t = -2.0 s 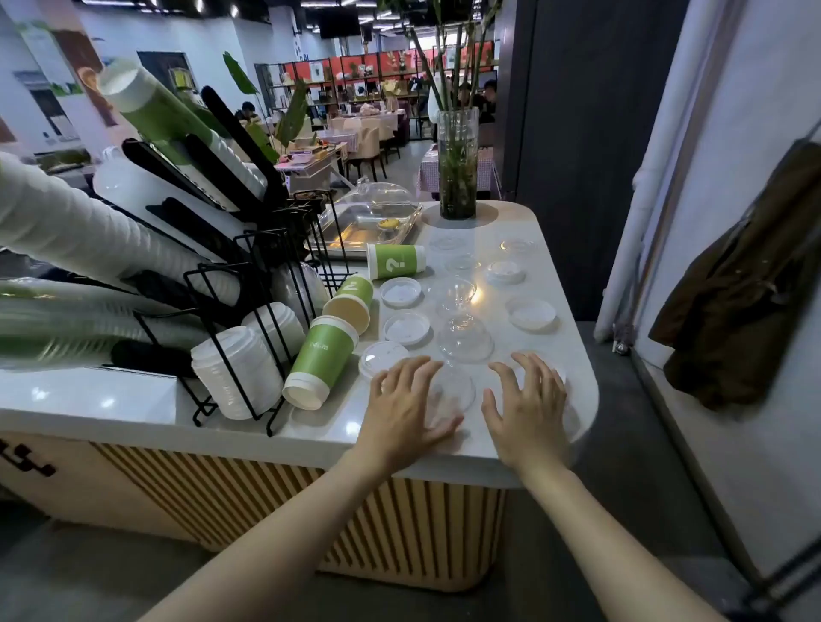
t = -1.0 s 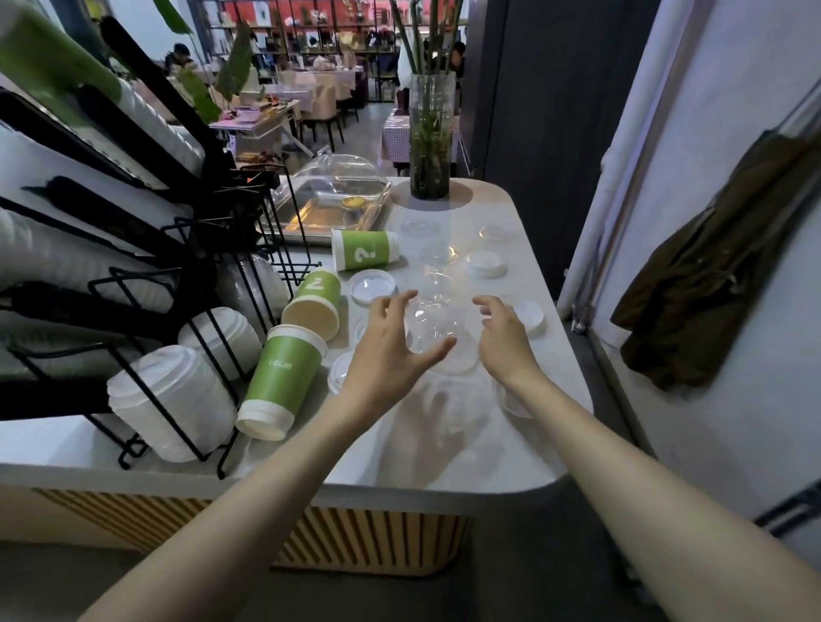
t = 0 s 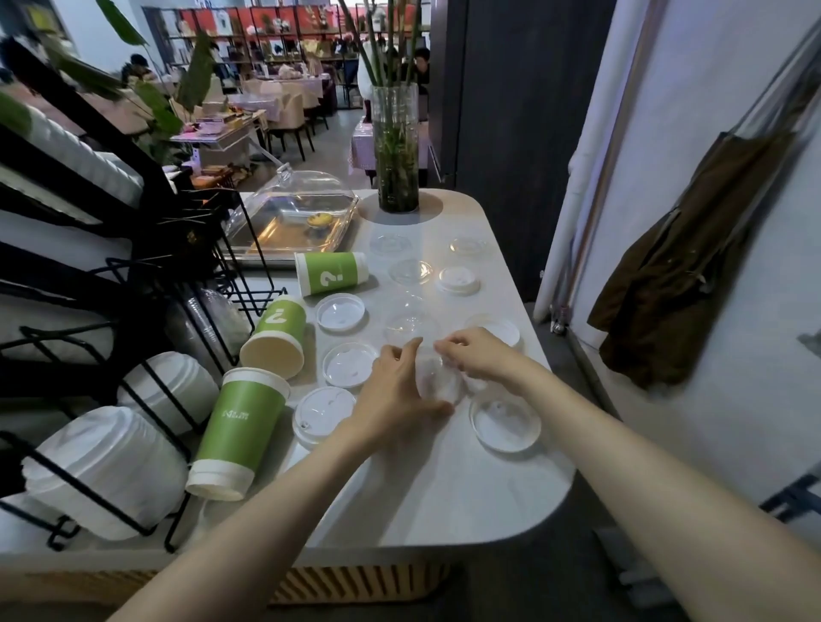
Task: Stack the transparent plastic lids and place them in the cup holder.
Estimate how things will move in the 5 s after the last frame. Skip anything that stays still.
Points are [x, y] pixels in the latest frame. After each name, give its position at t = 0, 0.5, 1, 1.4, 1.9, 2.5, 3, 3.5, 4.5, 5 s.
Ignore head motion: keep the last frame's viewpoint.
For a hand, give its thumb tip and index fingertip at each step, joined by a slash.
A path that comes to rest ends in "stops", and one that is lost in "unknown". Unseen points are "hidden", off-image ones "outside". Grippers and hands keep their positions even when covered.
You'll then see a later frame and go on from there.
clear plastic dome lid: [437, 375] [426, 342] [443, 294] [430, 266] [408, 302] [405, 303] [405, 286] [389, 313] [255, 278] [195, 252]
clear plastic dome lid: [440, 380] [429, 347] [447, 296] [433, 267] [409, 303] [407, 304] [407, 288] [391, 315] [256, 281] [196, 255]
clear plastic dome lid: [410, 330] [410, 330] [410, 330] [410, 330] [410, 330] [407, 309] [407, 292] [391, 319] [257, 284] [198, 259]
left hand: [451, 407]/[415, 337] [449, 385]/[408, 314] [385, 300]/[364, 295] [378, 317]/[376, 306] [381, 279]/[387, 303] [387, 271]/[394, 293] [391, 260]/[397, 276] [373, 288]/[380, 310] [257, 292]/[228, 301] [249, 345]/[251, 332]
right hand: [434, 342]/[438, 356] [433, 324]/[427, 327] [451, 288]/[447, 284] [439, 271]/[433, 258] [425, 307]/[408, 314] [420, 306]/[410, 309] [415, 280]/[402, 274] [403, 290]/[391, 292] [295, 272]/[278, 269] [222, 247]/[211, 239]

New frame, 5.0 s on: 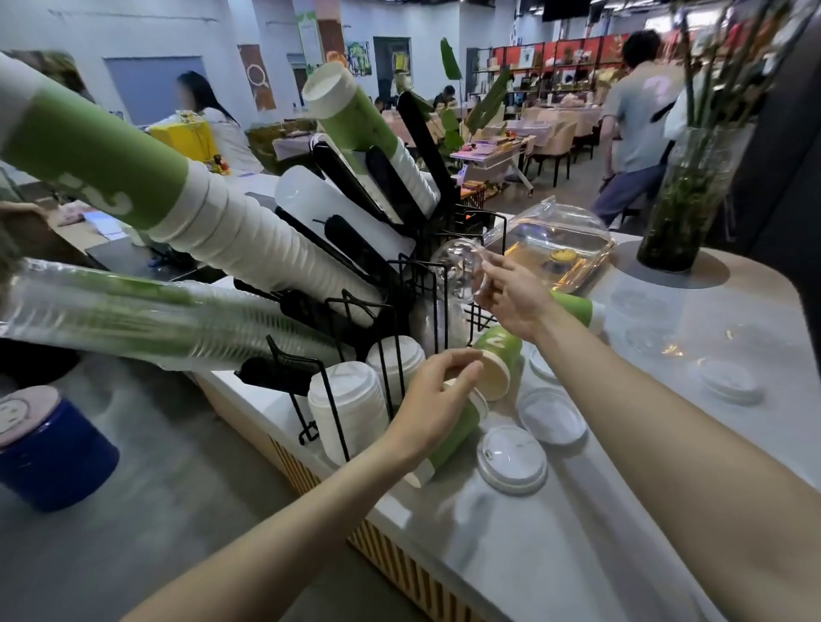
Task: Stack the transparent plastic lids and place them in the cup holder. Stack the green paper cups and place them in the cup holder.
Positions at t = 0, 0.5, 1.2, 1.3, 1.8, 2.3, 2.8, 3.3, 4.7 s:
clear plastic dome lid: [459, 265] [442, 288] [441, 306] [441, 306] [441, 306] [441, 306] [441, 306] [441, 306] hidden
clear plastic dome lid: [459, 268] [442, 291] [441, 310] [441, 310] [441, 310] [441, 310] [441, 310] [441, 310] hidden
clear plastic dome lid: [459, 272] [442, 295] [441, 314] [441, 314] [441, 314] [441, 314] [441, 314] [441, 314] hidden
green paper cup: [453, 437] [453, 437] [453, 437] [453, 437] [453, 437] [460, 426] [465, 398] [473, 400] [469, 378]
green paper cup: [495, 358] [495, 358] [495, 358] [495, 358] [495, 358] [495, 358] [497, 348] [500, 342] [486, 311]
left hand: [476, 362]/[479, 351] [471, 374]/[478, 362] [459, 378]/[467, 366] [458, 377]/[466, 366] [463, 373]/[471, 361] [490, 426]/[469, 363] [487, 421]/[452, 359] [500, 427]/[451, 359] [493, 401]/[461, 357]
right hand: [481, 267]/[474, 257] [464, 285]/[458, 290] [468, 297]/[465, 288] [461, 296]/[452, 282] [479, 307]/[465, 292] [535, 356]/[523, 342] [518, 364]/[507, 344] [528, 376]/[489, 328] [466, 323]/[495, 280]

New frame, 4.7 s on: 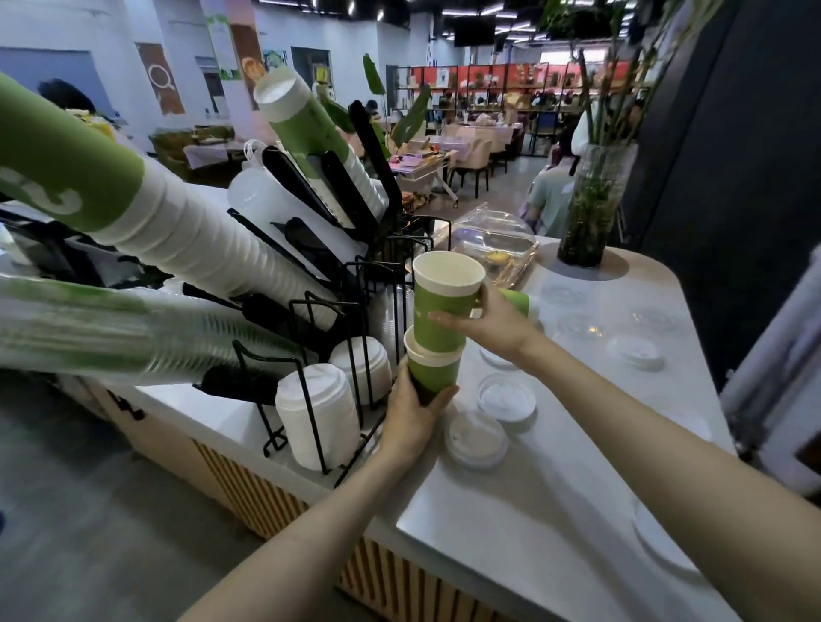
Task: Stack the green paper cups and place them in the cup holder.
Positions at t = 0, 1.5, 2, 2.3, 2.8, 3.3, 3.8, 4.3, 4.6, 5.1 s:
green paper cup: [432, 368] [451, 343] [452, 344] [453, 345] [452, 347] [452, 346] [453, 348] [463, 331] [461, 313] [453, 307]
green paper cup: [444, 304] [451, 316] [451, 316] [452, 317] [451, 319] [448, 322] [450, 323] [463, 286] [464, 260] [470, 257]
green paper cup: [516, 304] [491, 304] [497, 307] [494, 270] [479, 240] [454, 284] [451, 305] [464, 270] [466, 243] [477, 242]
left hand: [455, 388]/[421, 351] [467, 360]/[431, 326] [468, 361]/[434, 329] [470, 360]/[435, 330] [468, 361]/[436, 333] [467, 361]/[438, 329] [469, 361]/[439, 328] [481, 339]/[437, 311] [460, 327]/[440, 332] [434, 268]/[473, 289]
right hand: [429, 316]/[449, 276] [498, 317]/[499, 286] [497, 327]/[500, 280] [481, 289]/[504, 253] [469, 250]/[493, 214] [447, 309]/[461, 258] [451, 300]/[452, 279] [454, 290]/[466, 252] [460, 251]/[459, 252] [466, 264]/[482, 225]

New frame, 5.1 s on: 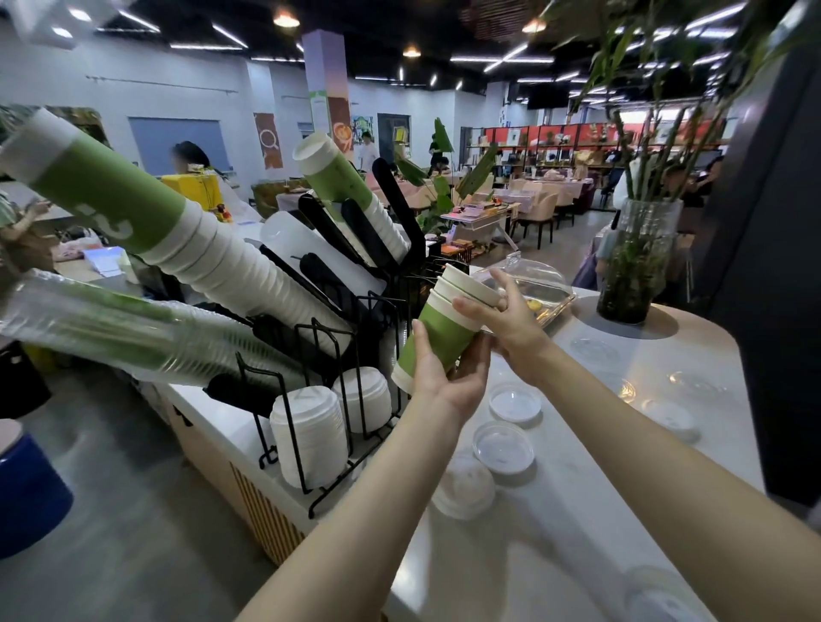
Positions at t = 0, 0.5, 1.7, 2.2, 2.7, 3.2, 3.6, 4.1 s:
green paper cup: [436, 344] [397, 306] [243, 143] [273, 123] [312, 147] [313, 148] [321, 160] [321, 160]
green paper cup: [459, 298] [438, 263] [304, 150] [322, 156] [347, 183] [348, 185] [341, 187] [341, 187]
green paper cup: [468, 285] [454, 248] [319, 154] [333, 164] [354, 190] [354, 192] [347, 196] [347, 196]
left hand: [423, 306]/[465, 330] [414, 267]/[425, 296] [293, 148]/[237, 144] [311, 139]/[270, 117] [340, 167]/[306, 154] [337, 170]/[308, 158] [357, 185]/[325, 170] [449, 308]/[446, 306]
right hand: [454, 305]/[485, 271] [489, 267]/[474, 276] [364, 213]/[366, 207] [362, 218]/[366, 201] [362, 224]/[374, 208] [367, 229]/[376, 211] [394, 255]/[403, 234] [460, 335]/[469, 319]

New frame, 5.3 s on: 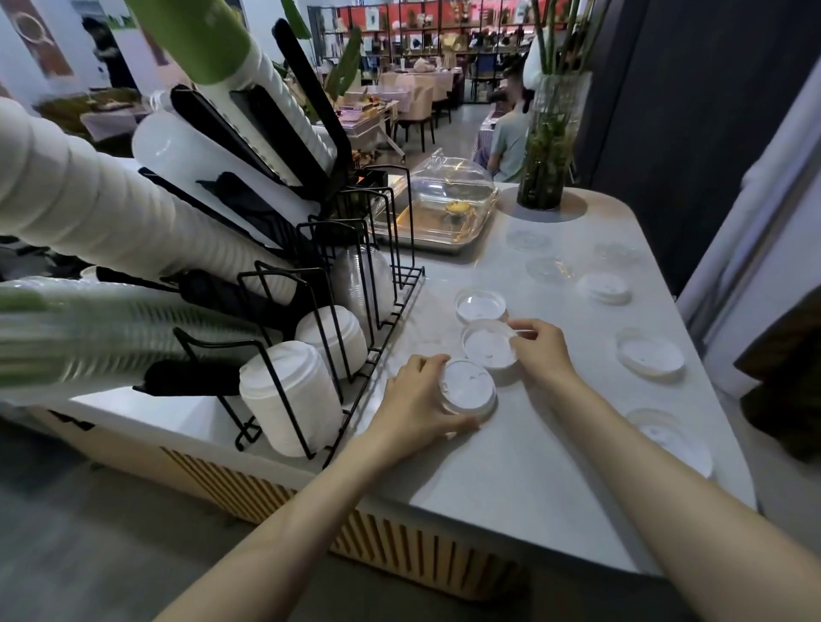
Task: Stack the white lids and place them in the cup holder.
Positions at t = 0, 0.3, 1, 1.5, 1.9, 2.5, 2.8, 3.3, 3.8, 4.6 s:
white cup lid: [466, 386] [464, 370] [452, 363] [456, 365] [462, 366] [451, 335] [454, 335] [447, 339] [457, 346] [449, 347]
white cup lid: [489, 344] [498, 335] [489, 326] [496, 328] [476, 346] [464, 330] [464, 328] [481, 331] [461, 338] [451, 344]
left hand: [481, 422]/[449, 356] [466, 407]/[440, 342] [449, 349]/[438, 340] [444, 333]/[443, 338] [472, 342]/[456, 335] [447, 331]/[441, 323] [447, 331]/[450, 321] [437, 320]/[440, 317] [427, 312]/[449, 330] [449, 327]/[451, 327]
right hand: [515, 344]/[508, 328] [514, 339]/[507, 325] [503, 333]/[504, 325] [492, 328]/[497, 321] [480, 342]/[469, 325] [475, 322]/[475, 325] [485, 320]/[481, 325] [497, 316]/[487, 321] [475, 313]/[468, 308] [471, 321]/[467, 318]

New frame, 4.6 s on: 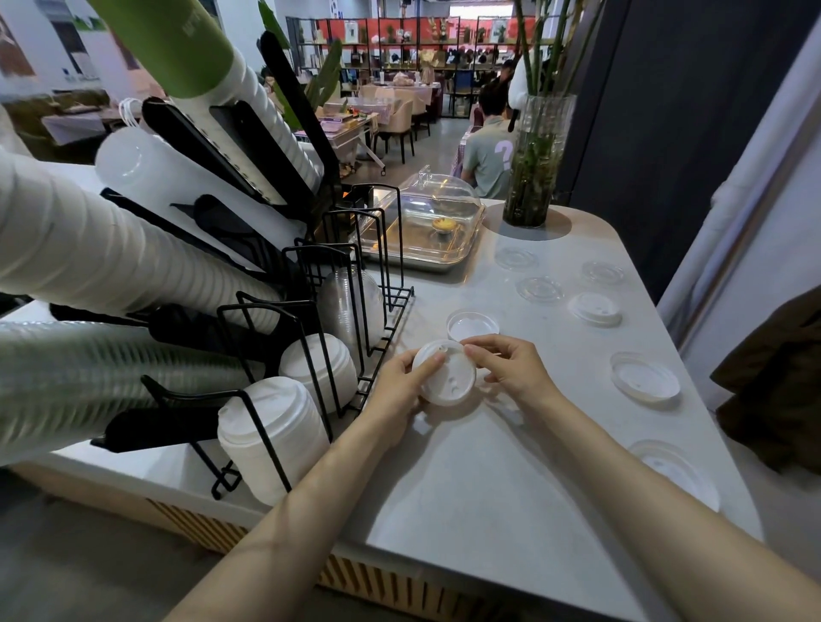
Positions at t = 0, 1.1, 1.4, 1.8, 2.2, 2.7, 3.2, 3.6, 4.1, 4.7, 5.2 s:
white cup lid: [444, 376] [426, 350] [423, 347] [432, 342] [440, 328] [444, 329] [455, 324] [459, 325] [459, 325] [457, 335] [449, 374]
white cup lid: [445, 371] [426, 345] [423, 343] [432, 337] [439, 322] [445, 325] [455, 321] [459, 322] [459, 323] [457, 333] [449, 371]
white cup lid: [472, 326] [467, 328] [472, 319] [469, 310] [466, 321] [452, 323] [456, 319] [458, 321] [459, 321] [457, 331] [449, 368]
left hand: [444, 355]/[445, 353] [430, 346]/[418, 336] [416, 333]/[412, 333] [432, 331]/[423, 326] [454, 323]/[436, 313] [437, 311]/[432, 311] [455, 317]/[450, 310] [461, 315]/[455, 309] [458, 313]/[452, 310] [455, 322]/[451, 315] [457, 362]/[452, 349]
right hand: [467, 348]/[462, 345] [458, 345]/[461, 321] [464, 333]/[472, 314] [473, 301]/[479, 288] [468, 305]/[473, 302] [463, 307]/[467, 310] [469, 306]/[471, 306] [475, 309]/[473, 302] [474, 311]/[471, 300] [465, 321]/[456, 308] [461, 360]/[444, 341]

